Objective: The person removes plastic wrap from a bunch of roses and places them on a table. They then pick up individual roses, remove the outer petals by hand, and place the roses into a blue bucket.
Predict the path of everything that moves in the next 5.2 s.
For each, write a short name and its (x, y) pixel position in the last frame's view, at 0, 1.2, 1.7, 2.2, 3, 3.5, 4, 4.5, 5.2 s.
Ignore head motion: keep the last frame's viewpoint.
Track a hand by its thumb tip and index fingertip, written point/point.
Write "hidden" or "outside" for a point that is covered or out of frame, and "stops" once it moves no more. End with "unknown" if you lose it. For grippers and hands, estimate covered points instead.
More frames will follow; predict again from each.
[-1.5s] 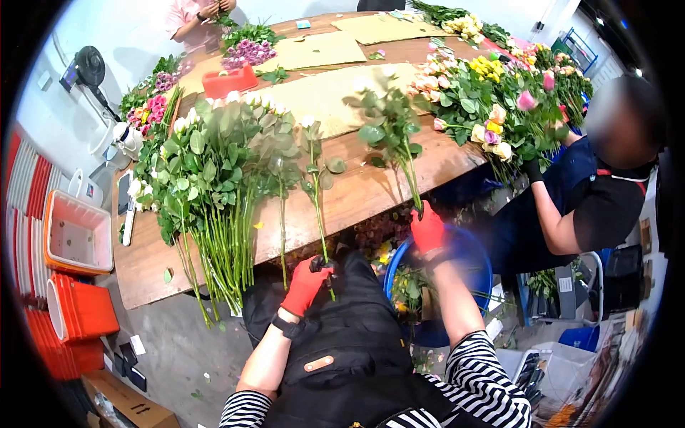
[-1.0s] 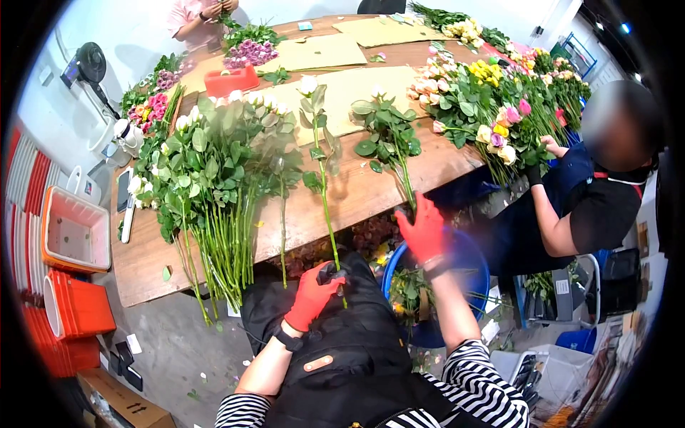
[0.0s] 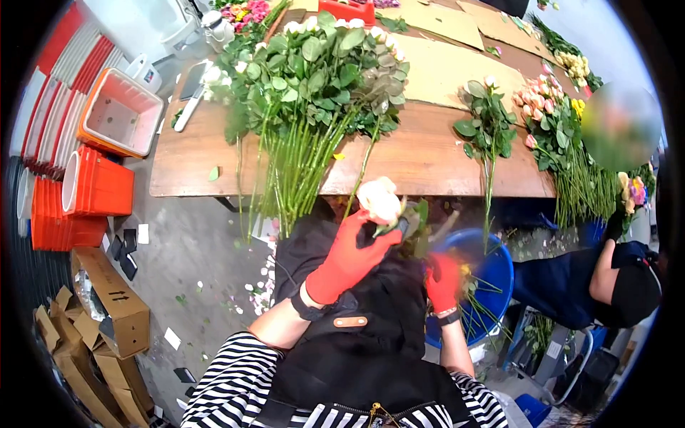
pale pink rose: (407, 230) (399, 244) (387, 229) (418, 258) (418, 255) (391, 241) (436, 184) (478, 137) (478, 137)
left hand: (392, 235)/(383, 212) (399, 237)/(381, 222) (360, 213)/(367, 200) (397, 245)/(391, 223) (397, 243)/(400, 234) (381, 219)/(375, 204) (377, 167)/(376, 149) (350, 207)/(328, 170) (361, 214)/(354, 191)
right hand: (429, 269)/(432, 256) (416, 276)/(418, 262) (421, 281)/(427, 262) (426, 234)/(438, 197) (456, 222)/(455, 213) (425, 268)/(434, 233) (449, 271)/(456, 257) (452, 189)/(470, 174) (365, 149)/(367, 152)

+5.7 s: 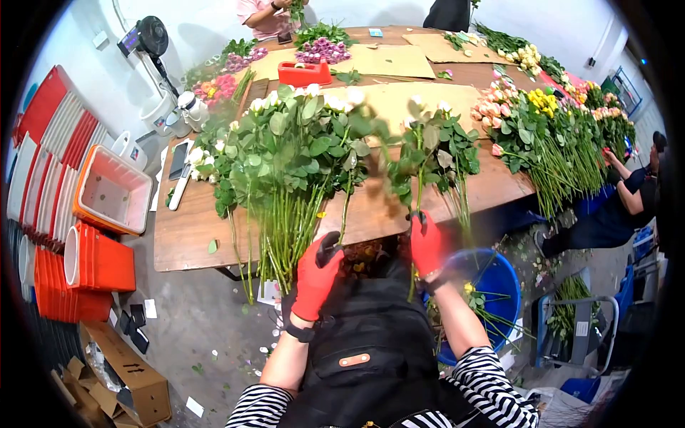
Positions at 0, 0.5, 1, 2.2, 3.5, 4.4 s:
pale pink rose: (420, 177) (356, 228) (385, 240) (354, 240) (384, 263) (436, 286)
pale pink rose: (398, 166) (338, 244) (371, 260) (343, 251) (366, 267) (408, 295)
left hand: (340, 253)/(331, 235) (340, 240)/(340, 210) (364, 235)/(371, 222) (339, 232)/(332, 210) (359, 249)/(362, 234) (426, 292)/(426, 267)
right hand: (413, 219)/(412, 219) (405, 303)/(406, 286) (404, 290)/(411, 222) (417, 300)/(415, 284) (435, 287)/(430, 271) (424, 301)/(422, 291)

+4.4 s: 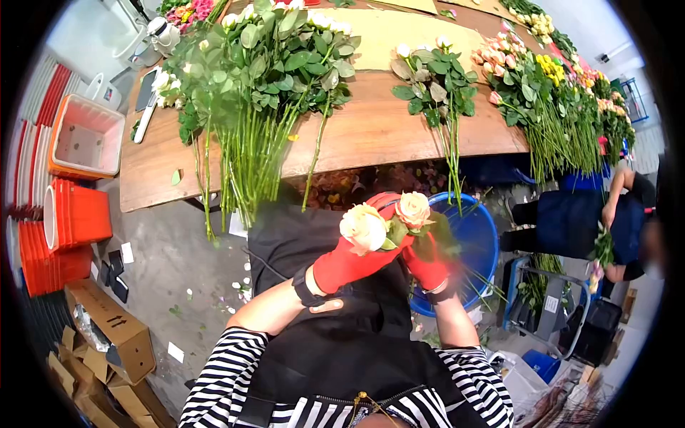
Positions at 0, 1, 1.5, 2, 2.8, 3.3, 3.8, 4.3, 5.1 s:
pale pink rose: (417, 230) (385, 191) (394, 190) (420, 183) (434, 101) stops
pale pink rose: (385, 238) (360, 201) (376, 202) (366, 211) (373, 209) (401, 219) (411, 234) (409, 237) (406, 241)
left hand: (407, 237)/(409, 208) (377, 214)/(378, 184) (385, 213)/(383, 192) (325, 199)/(326, 179) (336, 194)/(330, 173) (374, 214)/(371, 178) (382, 228)/(389, 195) (369, 230)/(372, 192) (374, 228)/(375, 198)
right hand: (402, 246)/(402, 234) (382, 258)/(389, 231) (397, 250)/(396, 233) (425, 225)/(430, 211) (421, 136)/(436, 115) (423, 182)/(427, 150) (419, 200)/(422, 171) (452, 188)/(438, 189) (418, 217)/(417, 182)

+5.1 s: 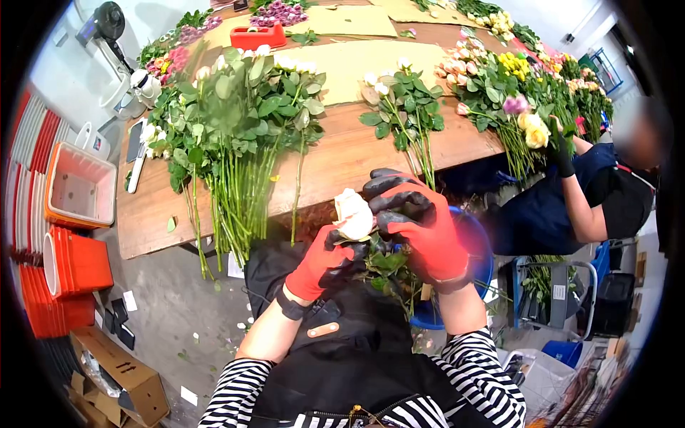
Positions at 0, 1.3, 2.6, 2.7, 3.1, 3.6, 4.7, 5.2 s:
pale pink rose: (380, 257) (377, 260) (368, 250) (369, 242) (365, 238) (369, 243) (366, 246) (357, 242)
pale rose petal: hidden hidden (401, 201) (384, 200) hidden hidden hidden hidden
left hand: (351, 249)/(350, 223) (345, 249)/(345, 219) (341, 238)/(351, 214) (341, 234)/(345, 213) (356, 233)/(348, 211) (354, 233)/(357, 220) (353, 233)/(353, 213) (324, 220)/(328, 204)
right hand: (383, 233)/(377, 202) (380, 237)/(377, 211) (402, 218)/(397, 199) (406, 207)/(406, 187) (361, 229)/(372, 191) (373, 217)/(380, 198) (369, 224)/(376, 206) (400, 229)/(398, 199)

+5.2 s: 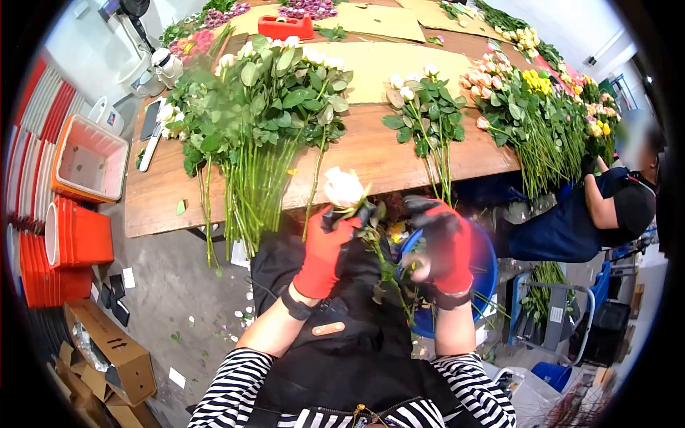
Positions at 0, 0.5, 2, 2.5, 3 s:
pale pink rose: (375, 246) (396, 148) hidden hidden hidden
bunch of three pale roses: hidden hidden (364, 120) (384, 137) (362, 221)
left hand: (344, 221)/(349, 205) (321, 167)/(318, 148) (331, 225)/(314, 199) (323, 202)/(313, 178) (337, 230)/(341, 212)
right hand: (419, 237)/(420, 207) (425, 234)/(429, 215) (361, 160)/(357, 162) (392, 208)/(398, 195) (386, 269)/(395, 251)

